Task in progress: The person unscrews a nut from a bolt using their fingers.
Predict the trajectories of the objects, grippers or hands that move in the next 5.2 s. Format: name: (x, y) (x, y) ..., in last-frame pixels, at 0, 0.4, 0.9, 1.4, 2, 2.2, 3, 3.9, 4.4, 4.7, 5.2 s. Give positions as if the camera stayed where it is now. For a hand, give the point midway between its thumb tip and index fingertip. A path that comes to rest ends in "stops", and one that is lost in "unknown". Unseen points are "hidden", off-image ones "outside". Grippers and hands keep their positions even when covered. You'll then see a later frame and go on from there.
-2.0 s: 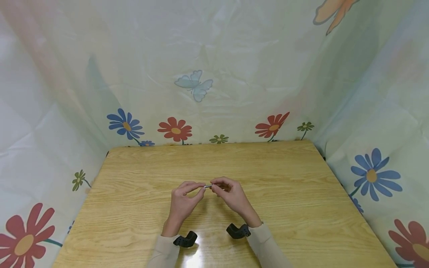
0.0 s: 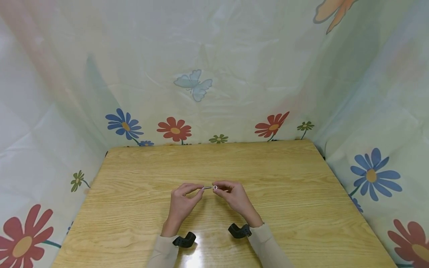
silver metal bolt: (207, 188) (206, 190) (205, 196) (205, 199) (204, 197) (204, 197) (206, 198) (210, 189) stops
small silver nut: (215, 188) (215, 190) (215, 195) (215, 199) (215, 198) (216, 198) hidden (216, 199) stops
left hand: (213, 189) (214, 192) (214, 196) (214, 199) (215, 198) (215, 198) (215, 199) (197, 186) (192, 184) stops
right hand: (222, 187) (223, 191) (223, 196) stops

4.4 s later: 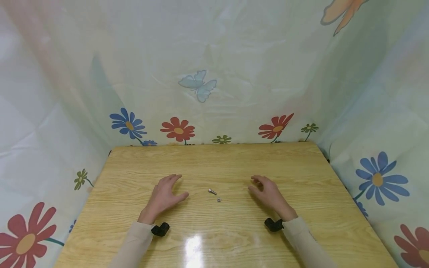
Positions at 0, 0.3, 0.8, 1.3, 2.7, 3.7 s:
silver metal bolt: (212, 192) (212, 192) (212, 192) (212, 192) (231, 195) (221, 196)
left hand: (194, 184) (193, 184) (191, 184) (189, 184) (200, 188) (213, 192)
right hand: (260, 182) (259, 183) (258, 183) (257, 184) (241, 194) (233, 196)

